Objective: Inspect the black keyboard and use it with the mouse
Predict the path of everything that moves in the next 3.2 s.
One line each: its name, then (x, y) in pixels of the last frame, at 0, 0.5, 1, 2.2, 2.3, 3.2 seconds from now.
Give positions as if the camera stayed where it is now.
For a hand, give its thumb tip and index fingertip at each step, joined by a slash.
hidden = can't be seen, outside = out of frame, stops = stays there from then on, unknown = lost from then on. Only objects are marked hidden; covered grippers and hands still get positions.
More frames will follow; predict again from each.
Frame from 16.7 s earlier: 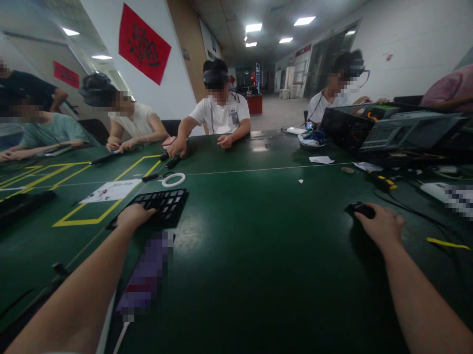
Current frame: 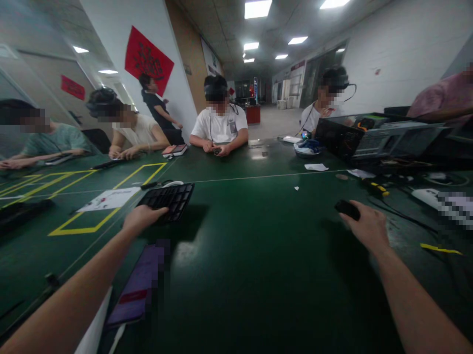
black keyboard: (164, 203) (142, 216) (142, 217) (142, 217) (142, 217) hidden
left hand: (169, 209)/(154, 220) (151, 216)/(131, 226) unknown
right hand: (341, 213)/(345, 203) (343, 216)/(355, 210) (346, 211)/(359, 210) (346, 211)/(358, 210) stops

